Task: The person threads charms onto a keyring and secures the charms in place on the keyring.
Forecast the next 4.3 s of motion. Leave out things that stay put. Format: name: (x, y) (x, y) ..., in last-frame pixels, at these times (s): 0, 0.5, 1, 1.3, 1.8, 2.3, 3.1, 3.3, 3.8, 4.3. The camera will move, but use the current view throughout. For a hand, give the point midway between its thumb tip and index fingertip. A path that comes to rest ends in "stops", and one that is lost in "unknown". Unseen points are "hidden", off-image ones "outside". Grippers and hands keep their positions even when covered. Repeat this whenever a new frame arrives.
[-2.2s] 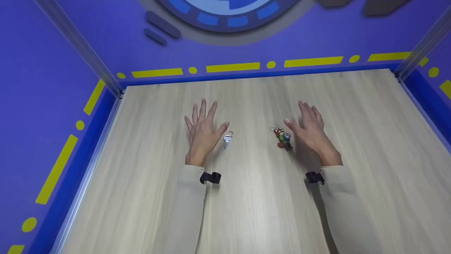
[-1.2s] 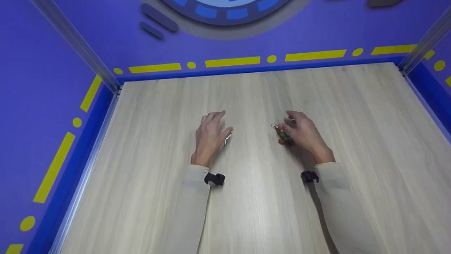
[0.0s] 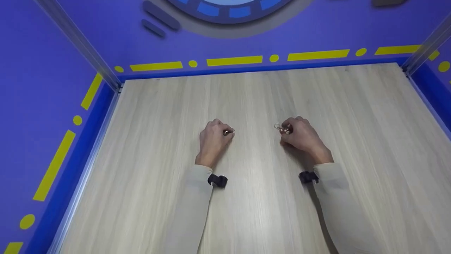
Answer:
silver key with ring: (230, 133) (228, 135) (231, 132) (231, 130) (231, 130) (234, 128) (245, 130) (245, 127) (247, 132) (249, 135)
fox figure charm: (284, 132) (286, 134) (284, 135) (284, 136) (283, 136) (286, 141) (280, 137) (279, 136) (268, 136) (258, 140)
left hand: (235, 135) (232, 138) (233, 136) (233, 134) (234, 134) (238, 132) (245, 132) (246, 131) (253, 131) (255, 129)
right hand: (285, 135) (288, 138) (286, 138) (286, 138) (285, 139) (281, 135) (280, 125) (280, 124) (273, 125) (264, 129)

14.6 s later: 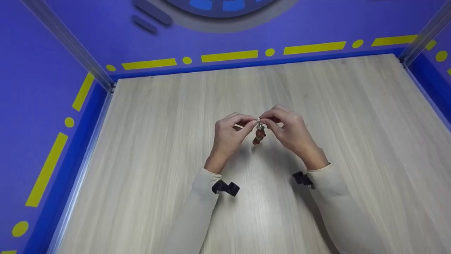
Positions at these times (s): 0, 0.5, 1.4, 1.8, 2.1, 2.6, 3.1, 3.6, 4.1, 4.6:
fox figure charm: (259, 135) (258, 138) (259, 135) (258, 137) (260, 135) (259, 136) (260, 135) (264, 139) (270, 136) (270, 140)
right hand: (264, 124) (262, 126) (263, 124) (262, 127) (263, 125) (264, 125) (266, 124) (264, 127) (264, 133) (265, 135)

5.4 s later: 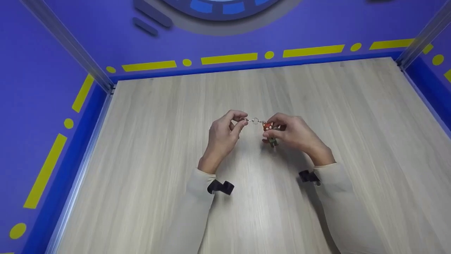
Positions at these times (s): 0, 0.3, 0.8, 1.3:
silver key with ring: (245, 122) (246, 128) (246, 131) (245, 137)
left hand: (249, 122) (251, 126) (249, 131) (246, 133)

